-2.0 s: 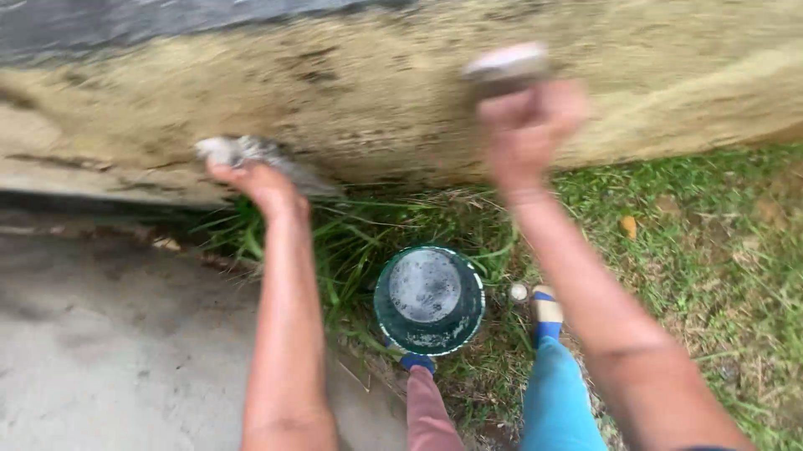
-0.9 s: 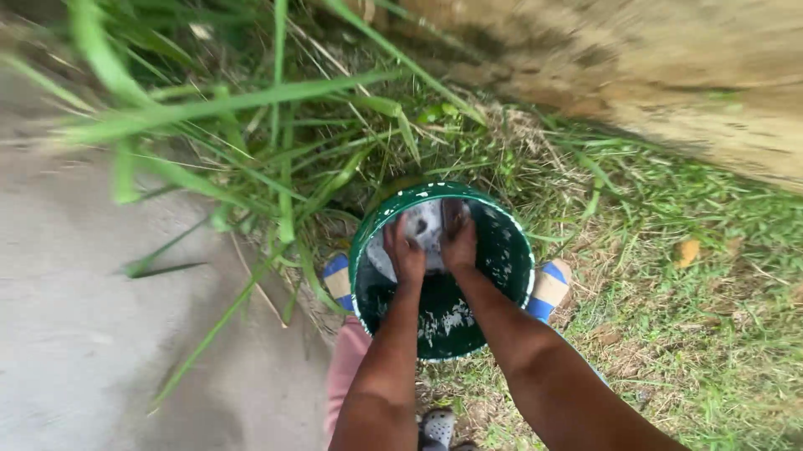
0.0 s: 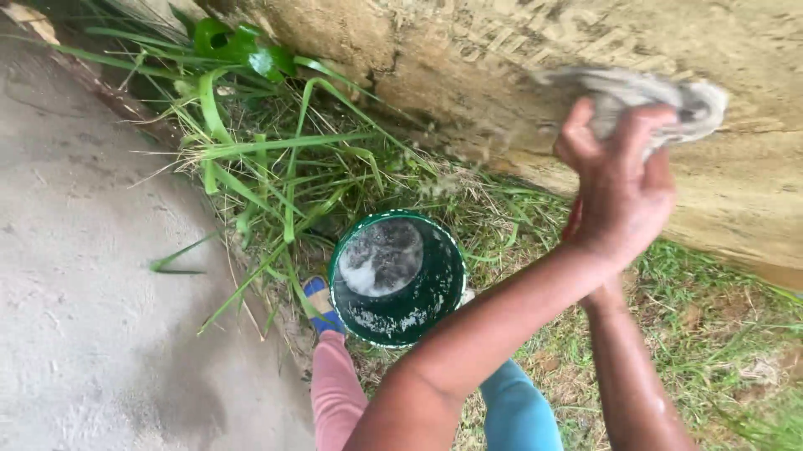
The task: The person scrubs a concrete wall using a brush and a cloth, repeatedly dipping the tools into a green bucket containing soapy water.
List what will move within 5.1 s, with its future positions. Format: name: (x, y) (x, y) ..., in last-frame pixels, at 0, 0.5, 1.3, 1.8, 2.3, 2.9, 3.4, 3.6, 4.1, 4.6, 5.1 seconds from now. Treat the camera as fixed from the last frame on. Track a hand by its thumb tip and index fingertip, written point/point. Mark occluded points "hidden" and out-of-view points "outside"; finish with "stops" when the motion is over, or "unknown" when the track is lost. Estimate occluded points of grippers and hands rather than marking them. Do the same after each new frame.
scrub brush with red and white bristles: (407, 186) (397, 83) (481, 158) (411, 120) (402, 134) (401, 132) (396, 132) (393, 139) (391, 180) hidden hidden
grey cloth: (642, 104) (411, 225) (393, 258) (393, 258) hidden hidden hidden hidden hidden hidden hidden
left hand: (645, 154)/(644, 119) (429, 246)/(431, 243) (459, 181)/(466, 176) (401, 112)/(369, 116) (403, 128)/(373, 127) (400, 132)/(376, 135) (371, 130)/(359, 133) (373, 129)/(364, 131) (328, 223)/(319, 191) (306, 227)/(313, 200) (327, 193)/(331, 162)
right hand: (538, 229)/(580, 175) (404, 152)/(370, 112) (496, 174)/(469, 156) (486, 265)/(488, 230) (473, 263)/(479, 249) (470, 268)/(468, 254) (464, 188)/(453, 184) (420, 149)/(397, 161) (409, 184)/(397, 174) (374, 134)/(359, 118) (344, 113)/(326, 95)

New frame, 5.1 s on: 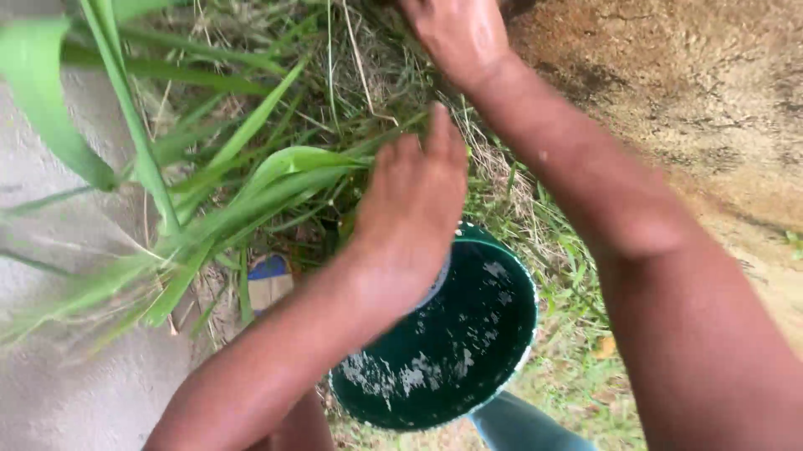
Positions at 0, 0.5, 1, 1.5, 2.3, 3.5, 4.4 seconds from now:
scrub brush with red and white bristles: hidden hidden (492, 116) (492, 116) (492, 115) (475, 26) (542, 153)
grey cloth: hidden hidden (423, 265) outside outside outside outside
left hand: (410, 190)/(431, 138) (440, 277)/(440, 253) (421, 257)/(409, 237) outside outside outside outside

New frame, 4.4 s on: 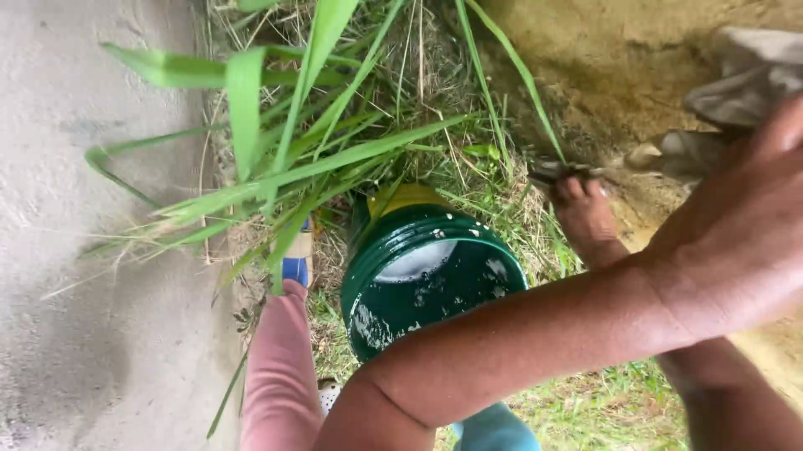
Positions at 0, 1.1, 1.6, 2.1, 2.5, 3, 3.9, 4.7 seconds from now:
scrub brush with red and white bristles: (565, 174) (624, 194) (568, 186) (417, 252) hidden hidden (435, 287) (454, 234)
grey cloth: (734, 100) outside (610, 327) (390, 248) (490, 275) outside (415, 267) (438, 252)
left hand: outside outside (598, 391)/(621, 387) (391, 247)/(381, 235) (401, 232)/(396, 230) outside (414, 303)/(414, 278) (465, 264)/(453, 248)
right hand: (562, 191)/(541, 164) (630, 228)/(626, 190) (559, 246)/(582, 219) (402, 272)/(420, 260) (406, 236)/(411, 239) (675, 326)/(701, 299) (427, 308)/(446, 276) (473, 256)/(458, 247)

